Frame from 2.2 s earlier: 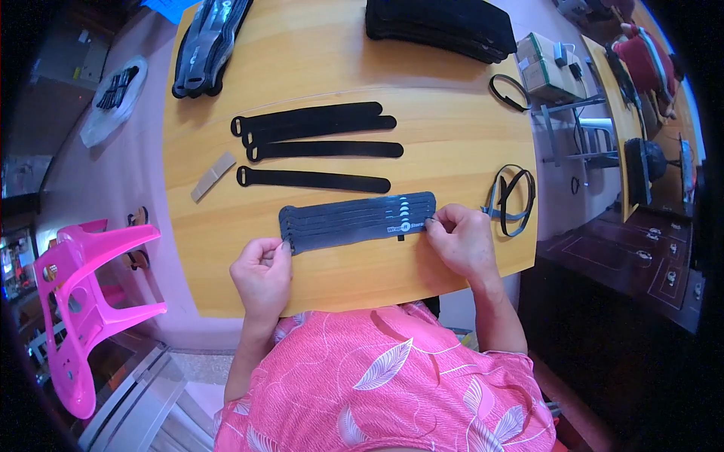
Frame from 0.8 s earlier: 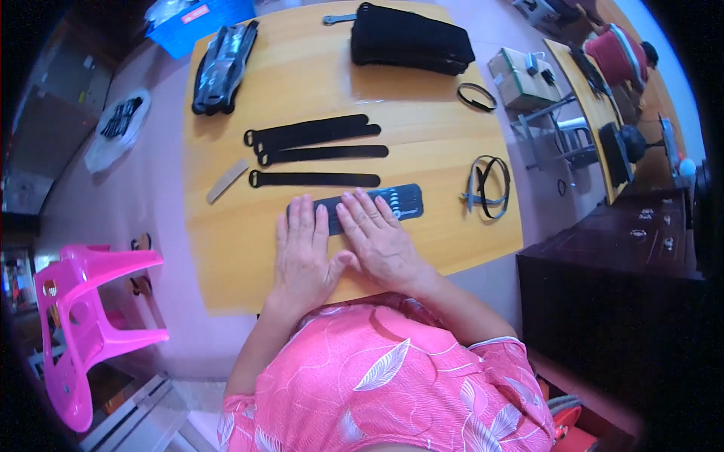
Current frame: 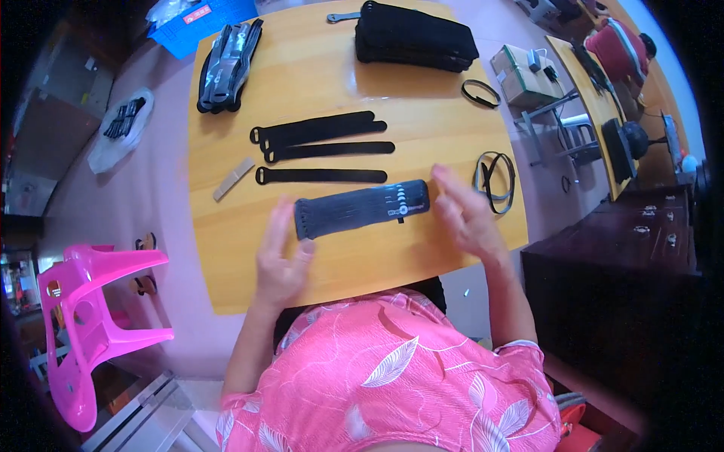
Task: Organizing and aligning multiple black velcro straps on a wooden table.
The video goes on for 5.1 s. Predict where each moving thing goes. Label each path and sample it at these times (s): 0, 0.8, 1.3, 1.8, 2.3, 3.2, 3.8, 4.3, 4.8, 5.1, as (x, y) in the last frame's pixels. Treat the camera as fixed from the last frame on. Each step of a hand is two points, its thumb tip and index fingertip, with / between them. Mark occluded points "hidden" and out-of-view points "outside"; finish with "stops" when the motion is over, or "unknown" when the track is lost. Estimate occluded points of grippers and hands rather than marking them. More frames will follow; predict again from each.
black velcro strap: (322, 175) (302, 176) (308, 179) (340, 194) (376, 201) (449, 212) (370, 240) (368, 233) stops
left hand: (324, 249)/(305, 209) (262, 182)/(263, 170) (264, 188)/(264, 180) (283, 247)/(282, 238) (325, 184)/(317, 151) (356, 249)/(343, 192) (313, 262)/(314, 259) (307, 249)/(305, 249) stops
right hand: (431, 212)/(429, 179) (336, 176)/(330, 171) (359, 186)/(350, 178) (369, 213)/(375, 174) (366, 195)/(369, 182) (458, 212)/(448, 203) (437, 224)/(433, 227) (435, 217)/(435, 217) stops

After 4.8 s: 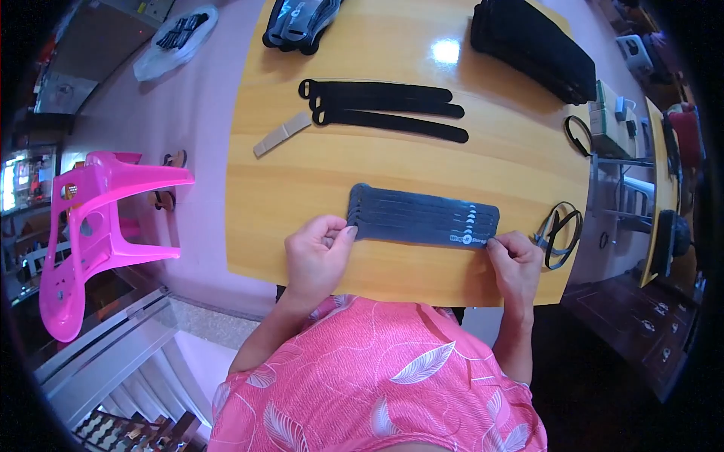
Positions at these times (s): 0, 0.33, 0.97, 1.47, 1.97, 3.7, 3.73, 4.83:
left hand: (352, 229)/(346, 227) (351, 231)/(346, 230) (343, 231)/(338, 233) (345, 228)/(341, 230) (347, 227)/(342, 229) (333, 225)/(320, 228) (333, 225)/(321, 226) (382, 244)/(372, 194)
right hand: (493, 243)/(492, 245) (493, 243)/(493, 244) (485, 241)/(487, 242) (487, 243)/(490, 244) (490, 244)/(491, 244) (497, 244)/(511, 237) (498, 245)/(516, 235) (486, 221)/(499, 200)

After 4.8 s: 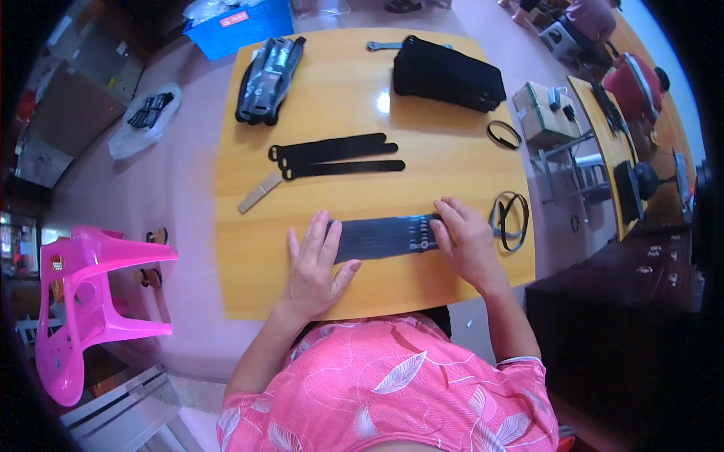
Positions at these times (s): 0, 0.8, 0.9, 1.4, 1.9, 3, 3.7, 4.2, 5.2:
black velcro strap: (328, 144) (319, 145) (320, 147) (384, 5) (395, 242) (389, 264) stops
left hand: (355, 265)/(338, 226) (340, 191)/(320, 160) (341, 192)/(320, 160) (333, 195)/(318, 166) (342, 241)/(360, 220) (329, 275)/(328, 271) (328, 268)/(324, 267) stops
right hand: (435, 226)/(440, 206) (323, 148)/(323, 141) (324, 150)/(324, 142) (386, 9)/(383, 17) (425, 256)/(430, 251) (453, 252)/(453, 258) (451, 250)/(451, 256) stops

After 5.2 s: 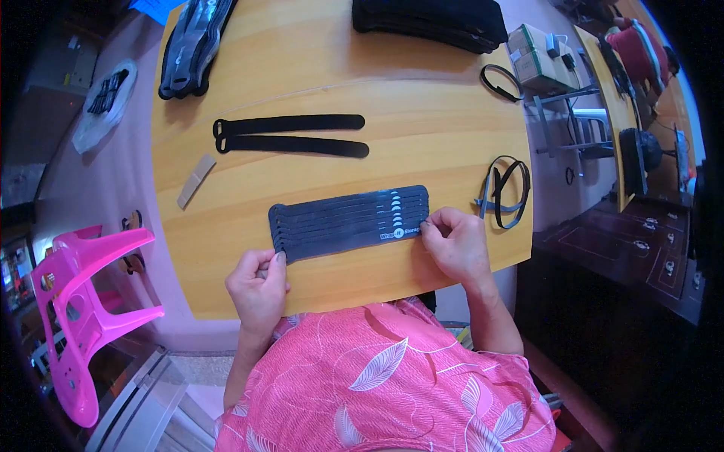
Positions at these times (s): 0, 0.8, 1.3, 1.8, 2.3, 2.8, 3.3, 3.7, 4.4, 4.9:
black velcro strap: (290, 122) (290, 122) (290, 122) (290, 122) (290, 122) (290, 122) (298, 108) (373, 51) (333, 239) (353, 269)
black velcro strap: (293, 144) (293, 144) (293, 144) (293, 144) (293, 144) (293, 144) (293, 144) (307, 123) stops
left hand: (281, 257)/(279, 259) (284, 252)/(277, 255) (277, 256)/(262, 249) (289, 223)/(289, 193) (287, 227)/(278, 193) (240, 200)/(227, 176) (293, 173)/(280, 145) (306, 177)/(304, 149) (243, 204)/(305, 182) (285, 282)/(288, 279)
right hand: (427, 225)/(429, 228) (430, 225)/(432, 228) (432, 223)/(442, 223) (305, 238)/(303, 199) unknown

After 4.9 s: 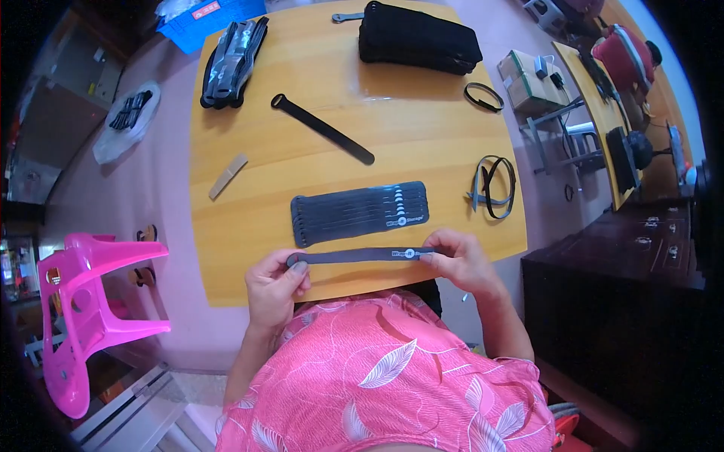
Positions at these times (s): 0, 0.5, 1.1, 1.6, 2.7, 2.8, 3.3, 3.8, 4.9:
black velcro strap: (362, 254) (368, 247) (363, 238) stops
left hand: (301, 263)/(304, 261) (300, 264)/(304, 260) (301, 253)/(300, 251) (303, 253)/(300, 252) (298, 252)/(295, 251) (296, 252)/(294, 251) (298, 250)/(294, 251) (298, 251)/(296, 250) (297, 247)/(288, 256)
right hand: (425, 257)/(423, 247) (438, 238)/(435, 240) (434, 227)/(434, 232) (434, 225)/(435, 226) (429, 225)/(432, 227) stops

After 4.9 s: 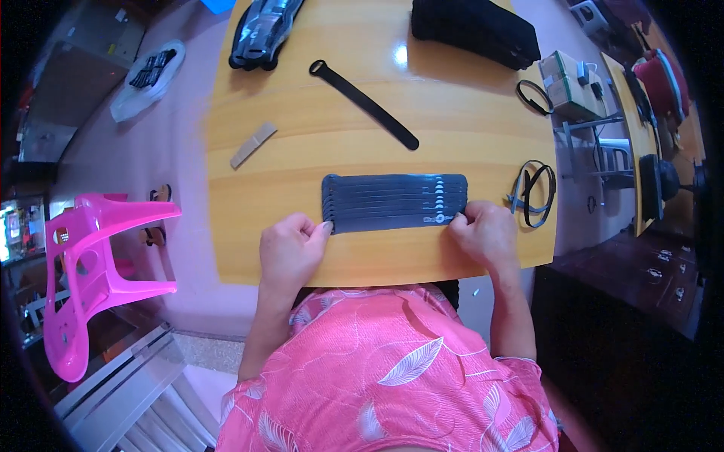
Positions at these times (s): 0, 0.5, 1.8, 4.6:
black velcro strap: (365, 104) (365, 104) (356, 107) (395, 229)
left hand: (322, 227)/(311, 237) (373, 212)/(353, 168) (337, 228)/(342, 209) (322, 239)/(320, 238)
right hand: (463, 218)/(468, 223) (396, 196)/(401, 168) (415, 137)/(413, 130) (467, 224)/(466, 231)

